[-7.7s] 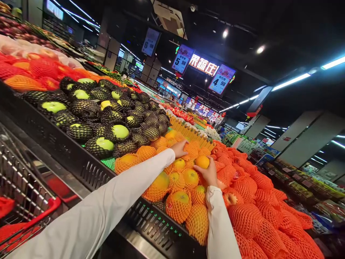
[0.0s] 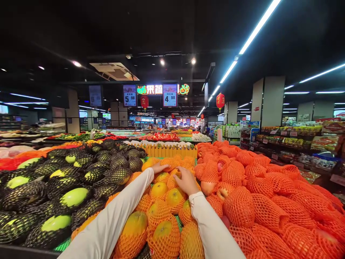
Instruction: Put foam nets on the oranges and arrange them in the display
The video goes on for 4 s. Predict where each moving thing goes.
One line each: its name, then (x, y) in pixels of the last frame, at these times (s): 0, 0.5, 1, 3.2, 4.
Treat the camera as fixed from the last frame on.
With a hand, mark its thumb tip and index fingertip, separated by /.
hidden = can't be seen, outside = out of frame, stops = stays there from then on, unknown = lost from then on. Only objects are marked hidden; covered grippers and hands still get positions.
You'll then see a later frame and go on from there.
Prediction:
orange foam net: (175, 178) (175, 179) (174, 178) (189, 165) (188, 165)
left hand: (171, 166)/(168, 166) (171, 170)/(162, 174) (165, 160)/(158, 167) unknown
right hand: (175, 175)/(175, 169) (176, 177)/(176, 173) (172, 180)/(175, 175) (191, 168)/(190, 161) (190, 172)/(188, 164)

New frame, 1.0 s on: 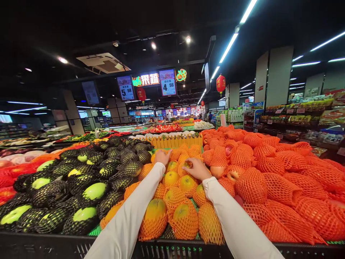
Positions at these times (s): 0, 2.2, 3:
orange foam net: (184, 166) (197, 153) (196, 152)
right hand: (183, 168)/(184, 163) (199, 156)/(198, 149) (199, 159)/(197, 152)

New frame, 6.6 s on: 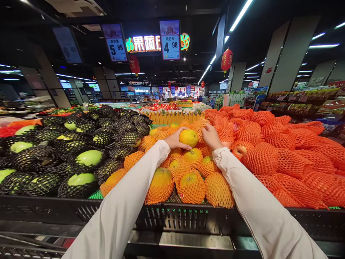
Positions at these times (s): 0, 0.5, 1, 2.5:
orange foam net: (201, 129) (195, 134) (191, 136) (186, 136)
right hand: (202, 129)/(201, 131) (191, 140)/(192, 136) (187, 141)/(186, 134) (192, 131)/(196, 136)

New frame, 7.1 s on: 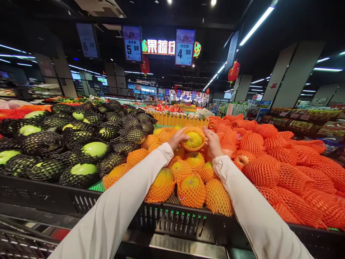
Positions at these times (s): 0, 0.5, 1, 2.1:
yellowish orange: (193, 140) (194, 144) (193, 136) (200, 131)
orange foam net: (193, 138) (194, 143) (193, 137) (198, 132)
left hand: (188, 137)/(192, 128) (192, 142)/(194, 132) (190, 127)/(193, 131) (192, 127)/(187, 134)
right hand: (203, 127)/(200, 133) (200, 131)/(200, 136) (191, 134)/(190, 135) (200, 129)/(197, 130)

